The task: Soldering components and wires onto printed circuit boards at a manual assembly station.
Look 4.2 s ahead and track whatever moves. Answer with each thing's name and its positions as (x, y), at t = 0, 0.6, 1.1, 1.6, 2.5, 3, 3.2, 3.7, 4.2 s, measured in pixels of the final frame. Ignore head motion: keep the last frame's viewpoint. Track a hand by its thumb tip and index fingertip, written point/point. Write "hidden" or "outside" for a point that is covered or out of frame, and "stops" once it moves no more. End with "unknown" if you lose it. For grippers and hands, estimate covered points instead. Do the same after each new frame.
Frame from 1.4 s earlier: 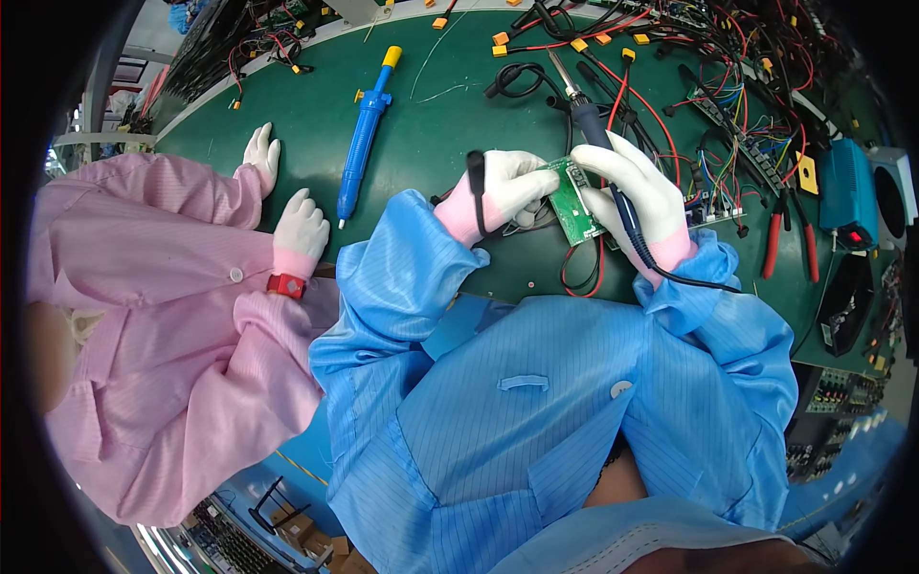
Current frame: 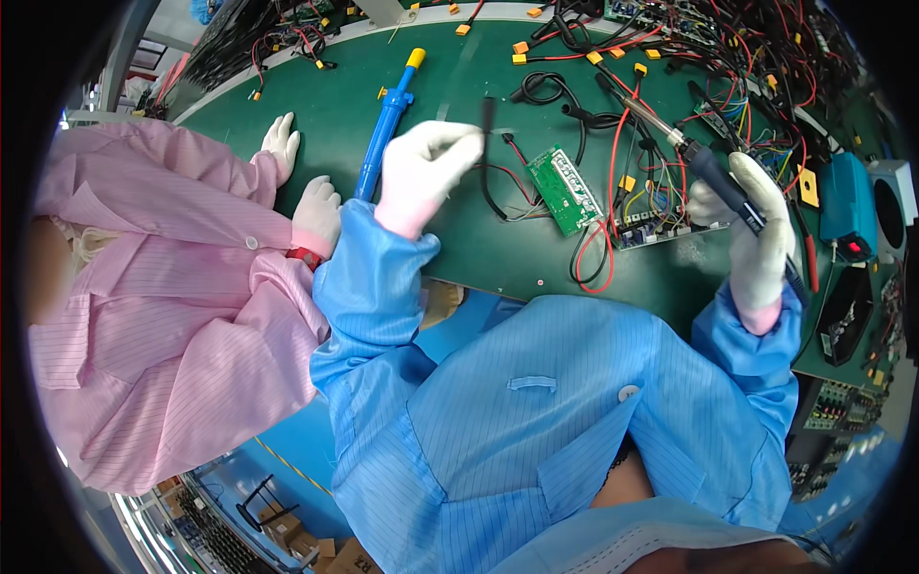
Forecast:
green circuit board with attached wires: (564, 191) (564, 191) (572, 190) (577, 189) (582, 192) stops
dark-handled soldering iron: (711, 169) (714, 141) (654, 153) (640, 161) (631, 158) stops
thin silver solder wire: (500, 132) (528, 107) (488, 108) (493, 108) (500, 110) stops
left hand: (469, 139)/(472, 129) (519, 175)/(522, 174) (526, 177)/(531, 183) (532, 181)/(535, 182) (540, 185)/(541, 182) stops
right hand: (766, 216)/(726, 161) (757, 152)/(725, 121) (682, 140)/(656, 132) (668, 167)/(644, 152) (656, 160)/(637, 148) stops

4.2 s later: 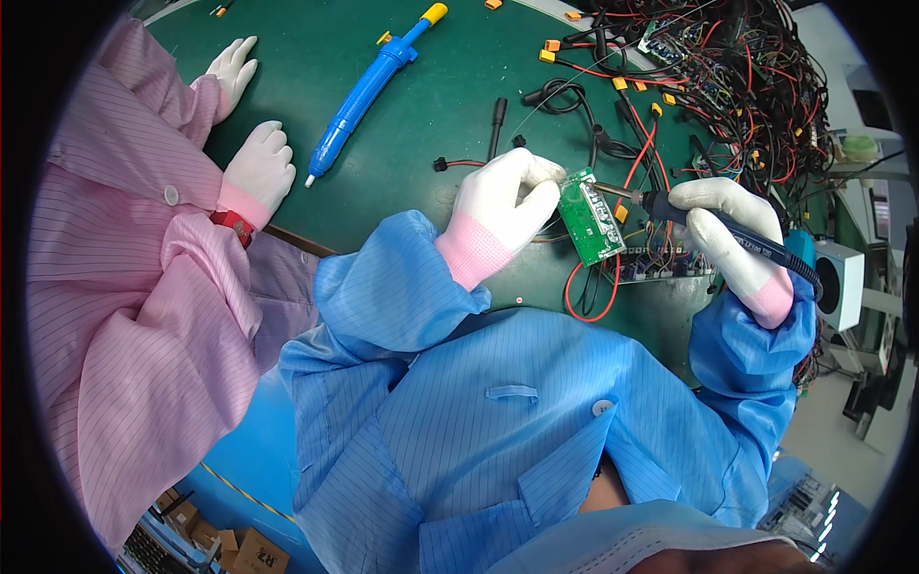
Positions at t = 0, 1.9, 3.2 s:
green circuit board with attached wires: (590, 218) (585, 214) (611, 243)
dark-handled soldering iron: (671, 208) (664, 200) (691, 230)
thin silver solder wire: (534, 109) (530, 105) (501, 112)
left hand: (546, 196)/(547, 191) (533, 181)/(534, 171) (573, 232)/(582, 200)
right hand: (701, 225)/(676, 201) (696, 212)/(669, 190) (665, 282)/(681, 244)

